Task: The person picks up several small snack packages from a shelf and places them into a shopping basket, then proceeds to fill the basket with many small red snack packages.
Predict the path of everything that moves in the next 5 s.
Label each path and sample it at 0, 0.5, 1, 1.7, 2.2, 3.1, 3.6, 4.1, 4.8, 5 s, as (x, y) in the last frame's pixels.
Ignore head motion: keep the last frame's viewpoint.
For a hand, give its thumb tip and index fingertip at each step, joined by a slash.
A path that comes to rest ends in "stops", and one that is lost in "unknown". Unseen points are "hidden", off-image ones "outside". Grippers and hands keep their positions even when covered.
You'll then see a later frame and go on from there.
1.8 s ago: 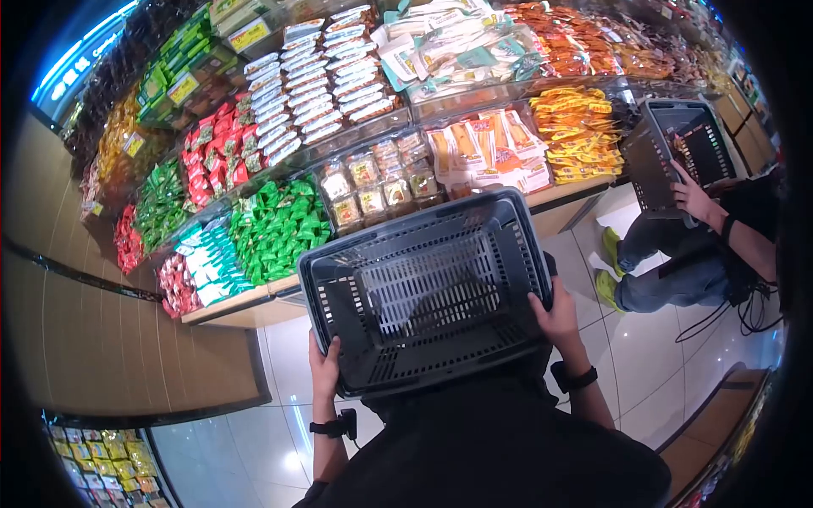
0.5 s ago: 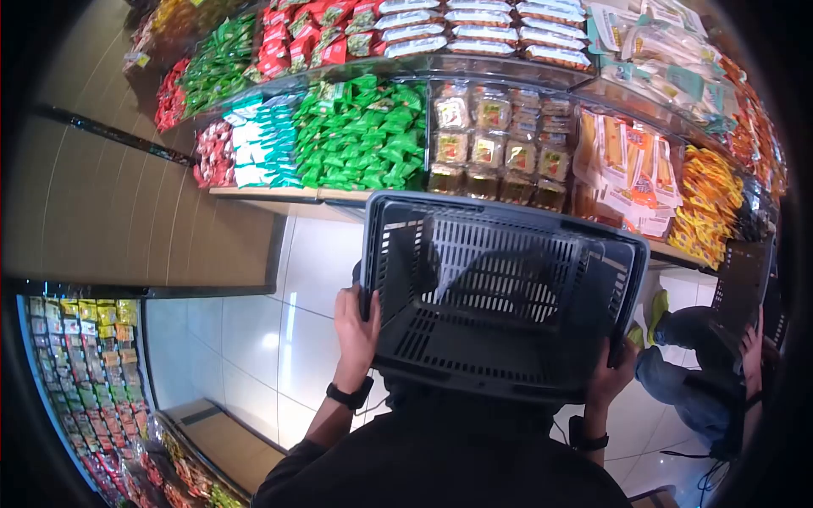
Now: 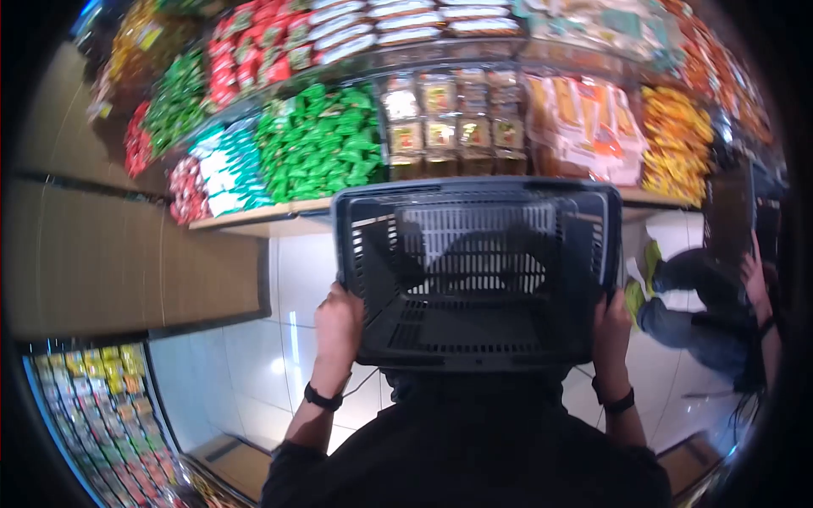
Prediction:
dark gray plastic shopping basket: (478, 273) (494, 269) (486, 271) (480, 274) (480, 275) (480, 275) (479, 277) (486, 291) (494, 275) (495, 276)
left hand: (352, 297)/(342, 289) (459, 367)/(459, 292) (443, 342)/(468, 287) (487, 346)/(506, 317) (484, 346)/(505, 320) (486, 345)/(506, 320) (442, 322)/(462, 291) (435, 273)/(475, 240) (455, 300)/(457, 262) (308, 294)/(302, 266)
right hand: (605, 300)/(612, 290) (504, 401)/(514, 315) (491, 386)/(487, 320) (490, 366)/(488, 335) (490, 371)/(484, 342) (492, 372)/(488, 344) (530, 347)/(528, 312) (544, 292)/(530, 238) (507, 322)/(507, 290) (627, 312)/(647, 281)

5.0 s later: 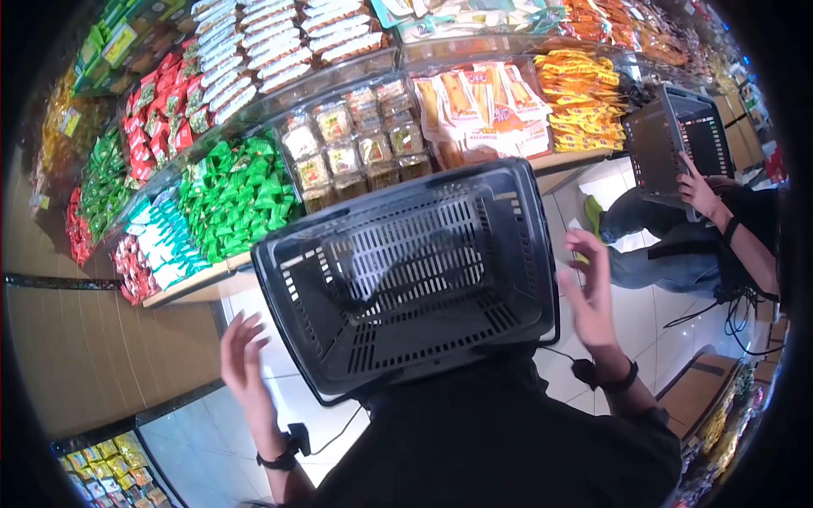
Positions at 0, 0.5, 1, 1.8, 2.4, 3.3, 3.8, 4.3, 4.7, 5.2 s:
dark gray plastic shopping basket: (409, 279) (405, 273) (404, 277) (399, 288) (402, 281) (388, 288) (408, 306) (421, 295) (436, 279) (430, 267)
left hand: (251, 341)/(240, 316) (302, 326)/(287, 311) (299, 331)/(269, 310) (430, 332)/(438, 303) (300, 332)/(278, 311) (392, 340)/(376, 297) (294, 338)/(283, 316) (303, 326)/(286, 310) (297, 324)/(283, 316) (296, 321)/(276, 316)
right hand: (561, 273)/(574, 237) (536, 272)/(546, 245) (539, 275)/(551, 242) (425, 358)/(425, 328) (532, 267)/(545, 243) (433, 347)/(442, 330) (540, 289)/(543, 265) (538, 282)/(558, 252) (536, 287)/(542, 267) (535, 290)/(539, 271)

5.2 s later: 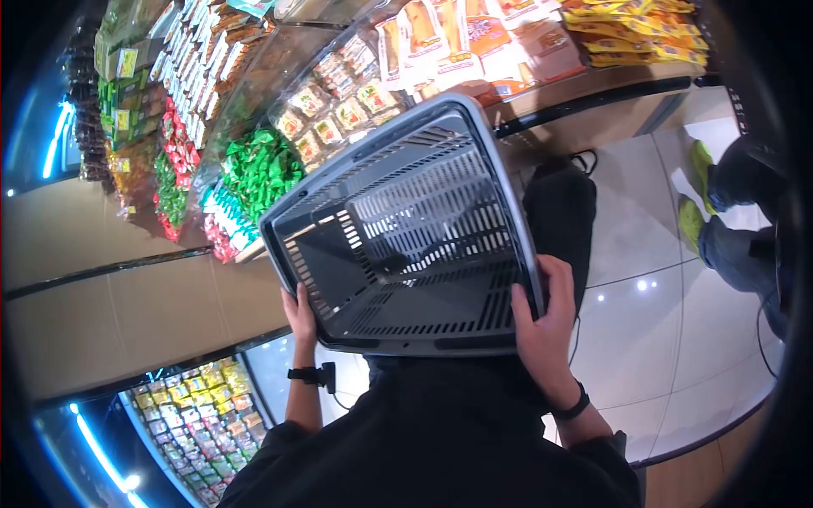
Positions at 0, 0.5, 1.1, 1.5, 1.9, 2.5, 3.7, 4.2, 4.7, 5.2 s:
dark gray plastic shopping basket: (409, 239) (410, 228) (408, 230) (409, 228) (410, 228) (403, 228) (387, 236) (386, 245) stops
left hand: (301, 283)/(294, 277) (218, 116)/(200, 99) (238, 68)/(234, 55) (235, 68)/(224, 51) (243, 70)/(232, 42) (267, 80)/(223, 45) (260, 46)/(212, 22) (237, 52)/(184, 37) (191, 17)/(160, 15) (188, 26)/(163, 24)
right hand: (521, 291)/(534, 262) (523, 301)/(535, 270) (523, 305)/(533, 271) (523, 304)/(534, 271) (523, 302)/(535, 270) (524, 297)/(536, 270) (524, 294)/(537, 272) (524, 294)/(534, 279) stops

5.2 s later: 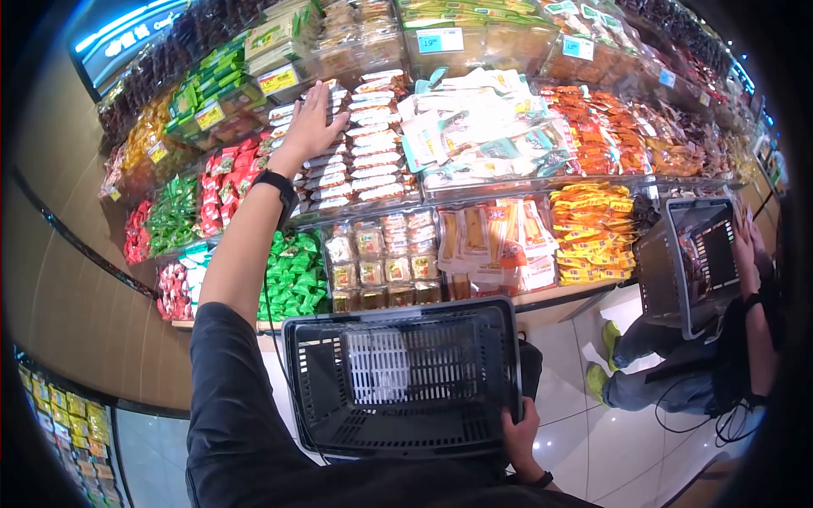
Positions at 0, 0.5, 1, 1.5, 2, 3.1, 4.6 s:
dark gray plastic shopping basket: (404, 378) (403, 382) (406, 381) (393, 380) (396, 383) (417, 404) (336, 410)
left hand: (347, 113)/(323, 83) (349, 112)/(331, 82) (251, 348)/(256, 345) (304, 407)/(295, 397) (305, 407)/(297, 400) (334, 437)/(343, 437) (269, 437)/(278, 439)
right hand: (507, 408)/(512, 404) (505, 410)/(512, 405) (507, 408)/(514, 403) (506, 406)/(511, 401) (508, 406)/(517, 398) (503, 403)/(509, 380) (393, 427)/(417, 398)

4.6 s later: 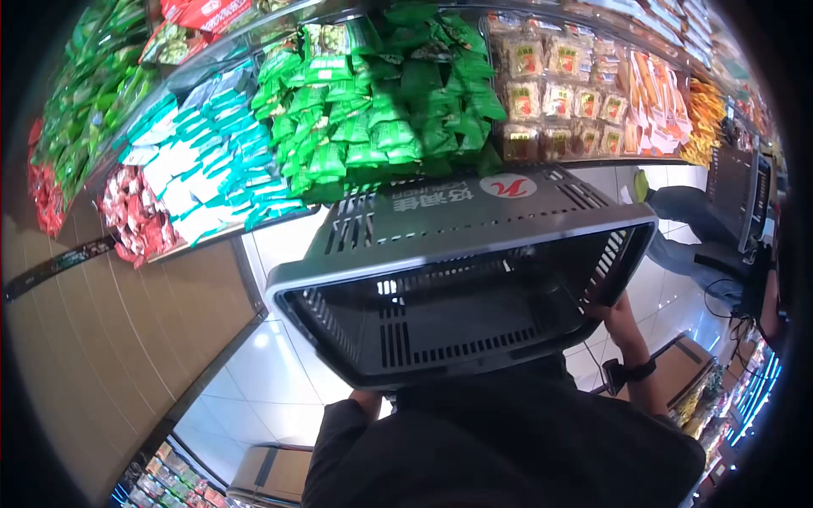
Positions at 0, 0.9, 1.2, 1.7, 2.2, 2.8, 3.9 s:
dark gray plastic shopping basket: (464, 290) (407, 292) (412, 298) (406, 294) (408, 290) (401, 308) (398, 312)
left hand: (352, 345)/(361, 341) (272, 364)/(248, 323) (282, 361)/(256, 334) (252, 245)/(246, 232) (244, 250)/(240, 242) (270, 345)/(253, 317) (262, 324)/(255, 304)
right hand: (586, 312)/(593, 269) (538, 328)/(534, 311) (539, 329)/(538, 309) (538, 339)/(545, 292) (539, 333)/(545, 286) (548, 339)/(541, 320) (625, 246)/(667, 181)

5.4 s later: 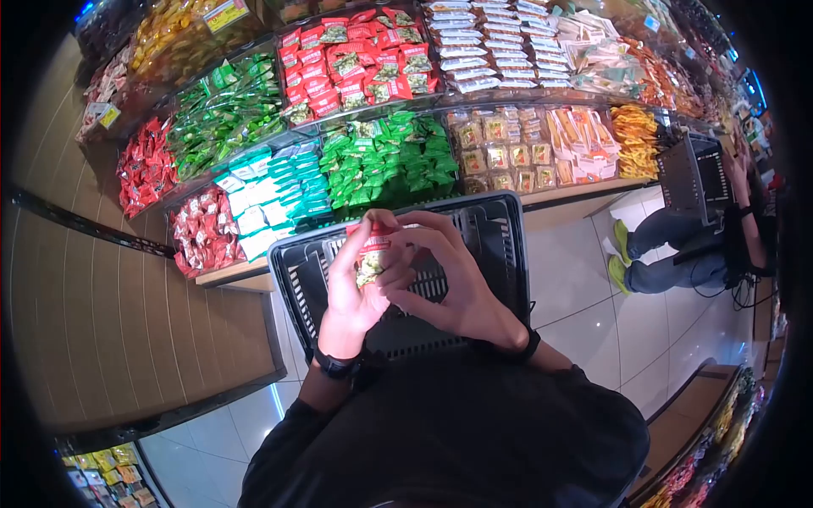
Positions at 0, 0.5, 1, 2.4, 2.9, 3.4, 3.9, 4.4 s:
small red packet of green peas: (373, 251) (375, 264) (372, 268) (371, 26) hidden hidden hidden hidden
left hand: (361, 221)/(386, 223) (334, 224)/(402, 215) (329, 226)/(395, 208) (282, 285)/(283, 284) (311, 315)/(281, 296) (303, 308)/(293, 301) stops

